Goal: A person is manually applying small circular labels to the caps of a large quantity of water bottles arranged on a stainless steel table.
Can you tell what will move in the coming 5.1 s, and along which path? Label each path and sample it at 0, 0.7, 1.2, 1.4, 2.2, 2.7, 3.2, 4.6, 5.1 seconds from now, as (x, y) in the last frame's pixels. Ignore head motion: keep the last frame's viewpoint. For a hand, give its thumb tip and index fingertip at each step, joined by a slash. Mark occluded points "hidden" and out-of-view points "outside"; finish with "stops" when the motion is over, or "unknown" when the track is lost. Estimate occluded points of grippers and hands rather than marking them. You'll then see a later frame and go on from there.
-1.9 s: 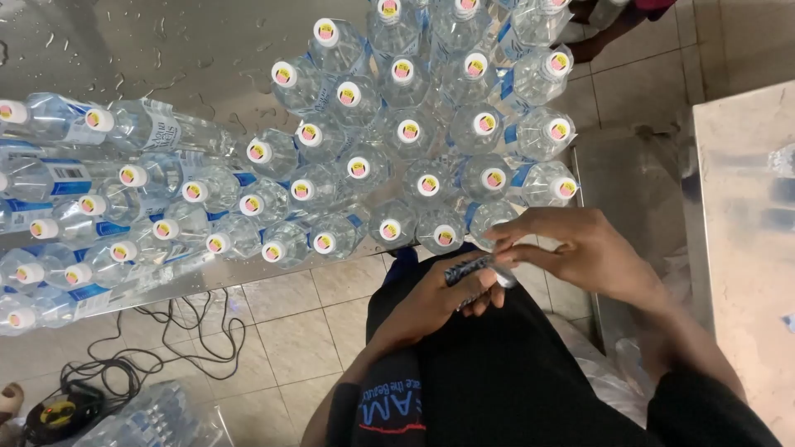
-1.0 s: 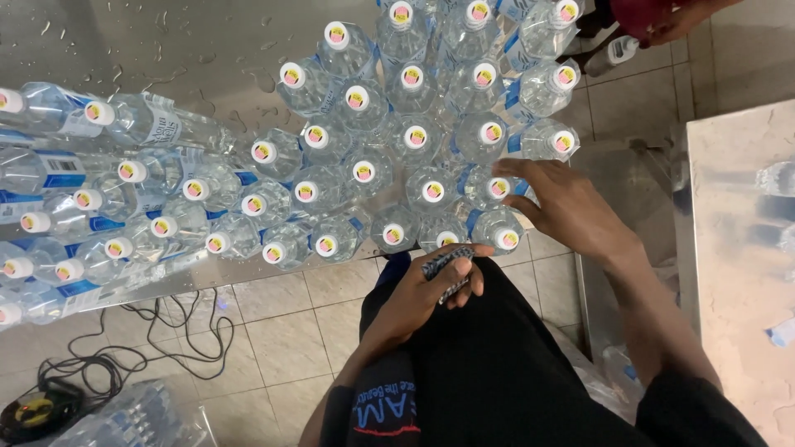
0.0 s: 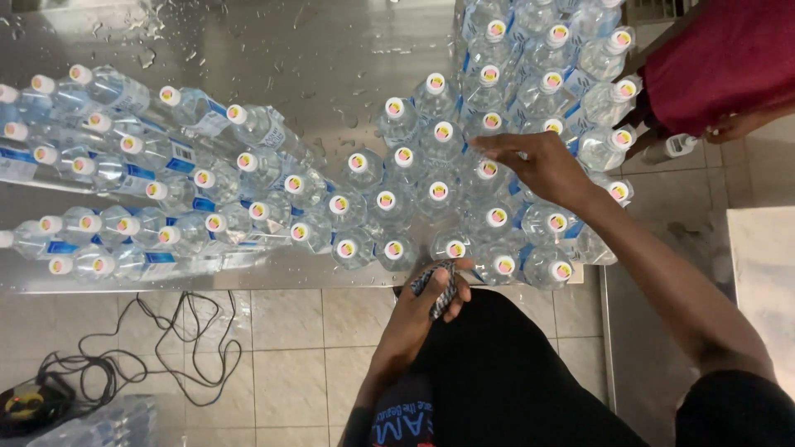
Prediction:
bundle of printed plastic seal sleeves: (437, 284) (388, 306) (396, 322) (433, 338) (518, 325) (532, 324) (493, 330) (333, 397) (317, 352)
clear plastic seal sleeve: (482, 154) (485, 168) stops
clear plastic seal sleeve: hidden hidden hidden (450, 320) (625, 244) (626, 244) (618, 220) stops
clear plastic seal sleeve: hidden hidden hidden hidden hidden hidden hidden (329, 397) (387, 121)
left hand: (441, 268)/(470, 263) (392, 288)/(425, 285) (407, 306)/(438, 307) (453, 322)/(475, 331) (532, 305)/(551, 305) (536, 306)/(555, 303) (493, 313)/(509, 305) (334, 381)/(376, 379) (301, 333)/(346, 321)
right hand: (492, 155)/(472, 143) (484, 181)/(486, 171) (484, 217)/(484, 182) (452, 334)/(442, 307) (627, 241)/(619, 234) (611, 254)/(633, 220) (543, 309)/(570, 275) (379, 352)/(368, 330) (406, 110)/(397, 92)

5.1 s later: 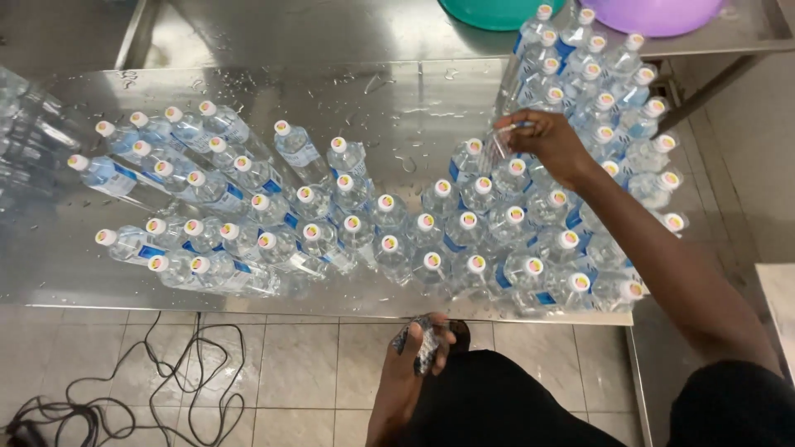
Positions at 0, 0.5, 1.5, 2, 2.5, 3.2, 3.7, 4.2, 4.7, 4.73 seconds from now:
bundle of printed plastic seal sleeves: (422, 344) (450, 283) (406, 310) (398, 309) (395, 307) (396, 307) (429, 306) (432, 320) (414, 329) (415, 330)
clear plastic seal sleeve: (501, 142) (473, 240) (508, 125) (506, 117) (507, 121) (510, 131) stops
clear plastic seal sleeve: hidden hidden hidden hidden hidden hidden (443, 273) (513, 167) stops
left hand: (413, 322)/(445, 319) (441, 263)/(466, 254) (393, 295)/(419, 278) (384, 294)/(414, 279) (382, 292)/(411, 281) (380, 290)/(411, 280) (430, 287)/(454, 276) (428, 300)/(462, 287) (408, 312)/(441, 298) (408, 311)/(441, 297)
right hand: (505, 140)/(497, 126) (482, 224)/(469, 216) (506, 128)/(505, 117) (519, 106)/(502, 108) (521, 110)/(504, 111) (515, 143)/(496, 124) (456, 292)/(439, 268) (526, 173)/(522, 164) (523, 157)/(513, 153) (523, 161)/(515, 156)

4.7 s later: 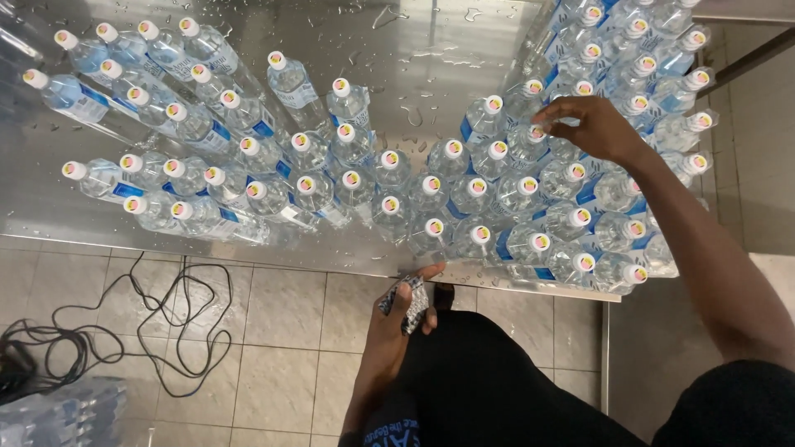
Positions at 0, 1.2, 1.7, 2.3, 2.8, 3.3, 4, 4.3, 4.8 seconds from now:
bundle of printed plastic seal sleeves: (410, 302) (415, 308) (461, 316) (430, 307) (433, 304) (430, 307) (459, 318) (468, 315) (459, 307)
clear plastic seal sleeve: hidden hidden (476, 294) (528, 174) (529, 186) stops
clear plastic seal sleeve: hidden hidden hidden hidden hidden hidden (474, 300) (493, 298) (585, 207)
left hand: (405, 284)/(440, 269) (411, 290)/(444, 276) (471, 299)/(499, 301) (433, 285)/(461, 282) (433, 283)/(462, 281) (432, 286)/(460, 284) (477, 304)/(493, 317) (489, 303)/(506, 310) (473, 292)/(495, 295)
right hand: (543, 127)/(535, 120) (541, 153)/(515, 120) (477, 301)/(463, 279) (528, 172)/(519, 163) (532, 196)/(529, 187) (536, 201)/(517, 181) (473, 315)/(466, 293) (498, 305)/(490, 283) (597, 208)/(584, 198)

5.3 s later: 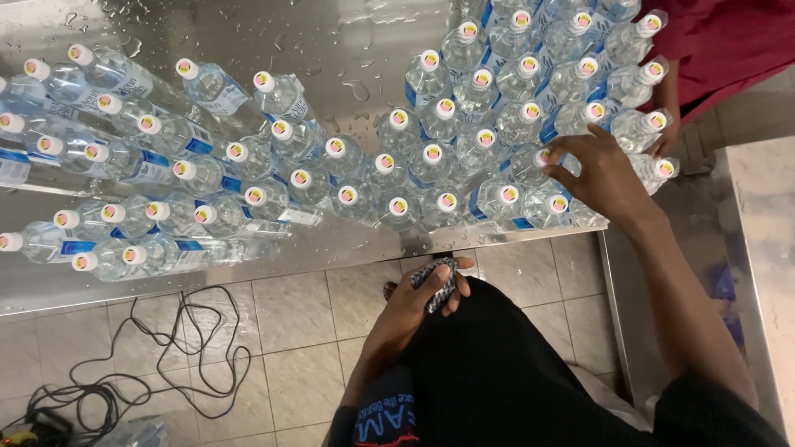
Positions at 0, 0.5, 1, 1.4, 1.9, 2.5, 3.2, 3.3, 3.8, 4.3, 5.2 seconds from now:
bundle of printed plastic seal sleeves: (436, 284) (428, 302) (430, 310) (442, 286) (493, 207) (535, 197) (561, 238) (559, 242) (492, 245) (479, 257) (455, 336)
clear plastic seal sleeve: hidden hidden (452, 289) (461, 260) (592, 195) (610, 203) stops
clear plastic seal sleeve: hidden hidden hidden hidden hidden hidden (594, 213) (594, 214) (558, 187) (567, 194) (550, 220)
left hand: (448, 265)/(472, 261) (437, 286)/(464, 281) (443, 293)/(466, 303) (457, 268)/(478, 280) (510, 189)/(529, 194) (556, 180)/(569, 191) (590, 232)/(600, 238) (584, 237)/(597, 241) (503, 225)/(519, 224) (489, 236)/(508, 236) (471, 314)/(497, 322)
right hand: (545, 172)/(545, 159) (547, 173)/(532, 148) (447, 315)/(437, 282) (473, 268)/(457, 246) (620, 183)/(591, 175) (622, 210)/(620, 196) (583, 235)/(584, 219) (591, 237)/(591, 213) (566, 204)/(551, 190) (571, 219)/(558, 200) (466, 327)/(470, 307)

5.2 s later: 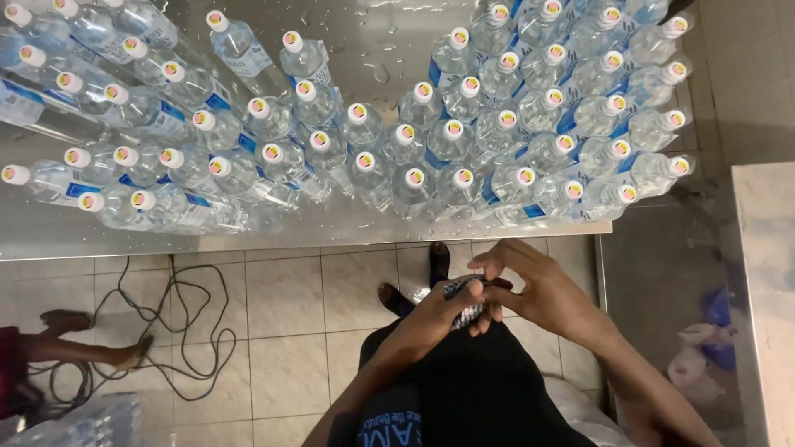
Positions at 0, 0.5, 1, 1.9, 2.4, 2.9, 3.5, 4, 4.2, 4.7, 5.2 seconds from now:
bundle of printed plastic seal sleeves: (465, 303) (451, 294) (411, 279) (396, 281) (350, 313) (324, 340) (353, 334) (383, 311) (382, 302) (384, 293) (376, 301)
clear plastic seal sleeve: (481, 282) (484, 275) (522, 176) (525, 179) (462, 178) stops
clear plastic seal sleeve: hidden hidden hidden hidden hidden hidden (362, 308) (421, 258) (450, 168) (464, 180) (463, 179)
left hand: (484, 280)/(508, 294) (463, 274)/(480, 299) (410, 255)/(440, 253) (395, 259)/(423, 254) (342, 294)/(372, 285) (310, 324)/(344, 306) (345, 312)/(381, 305) (381, 290)/(413, 288) (378, 282)/(410, 276) (377, 270)/(410, 265) (370, 282)/(402, 275)
right hand: (476, 295)/(483, 275) (490, 264)/(480, 251) (526, 177)/(511, 167) (533, 190)/(515, 176) (401, 285)/(387, 254) (354, 253)/(342, 232) (354, 323)/(340, 308) (422, 262)/(408, 242) (448, 170)/(438, 159) (462, 190)/(454, 182) (467, 191)/(452, 174)

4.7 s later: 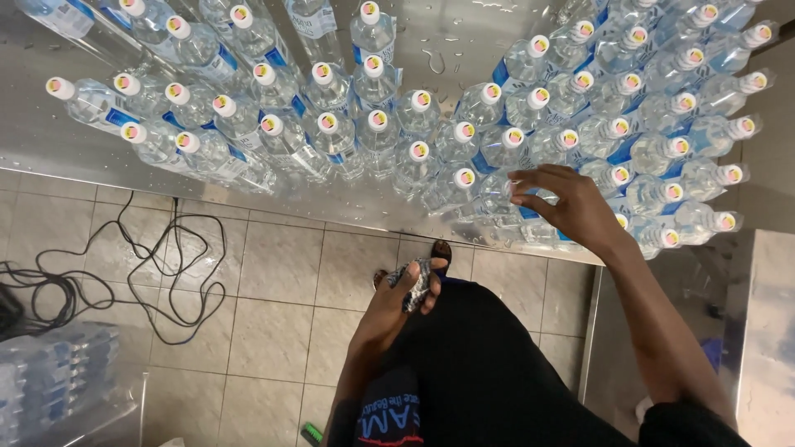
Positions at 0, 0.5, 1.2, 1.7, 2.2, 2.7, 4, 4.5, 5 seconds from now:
bundle of printed plastic seal sleeves: (414, 284) (404, 291) (406, 304) (418, 302) (418, 260) (447, 225) (465, 208) (453, 206) (455, 214)
clear plastic seal sleeve: (515, 189) (512, 187) (462, 176) (462, 176) (462, 176) (462, 176) (462, 176) (462, 176) hidden
clear plastic seal sleeve: hidden hidden (417, 291) (458, 268) (510, 126) (514, 131) (540, 90) stops
left hand: (414, 261)/(443, 262) (404, 272)/(431, 270) (413, 286)/(440, 292) (428, 284)/(455, 289) (419, 237)/(448, 240) (452, 201)/(479, 208) (472, 181)/(497, 193) (459, 179)/(488, 191) (467, 183)/(487, 213)
right hand: (513, 199)/(507, 190) (517, 200)/(504, 181) (416, 305)/(417, 274) (462, 259)/(453, 243) (517, 119)/(499, 111) (512, 147)/(512, 129) (541, 104)/(533, 92) (536, 112)/(540, 75) (477, 188)/(468, 171)

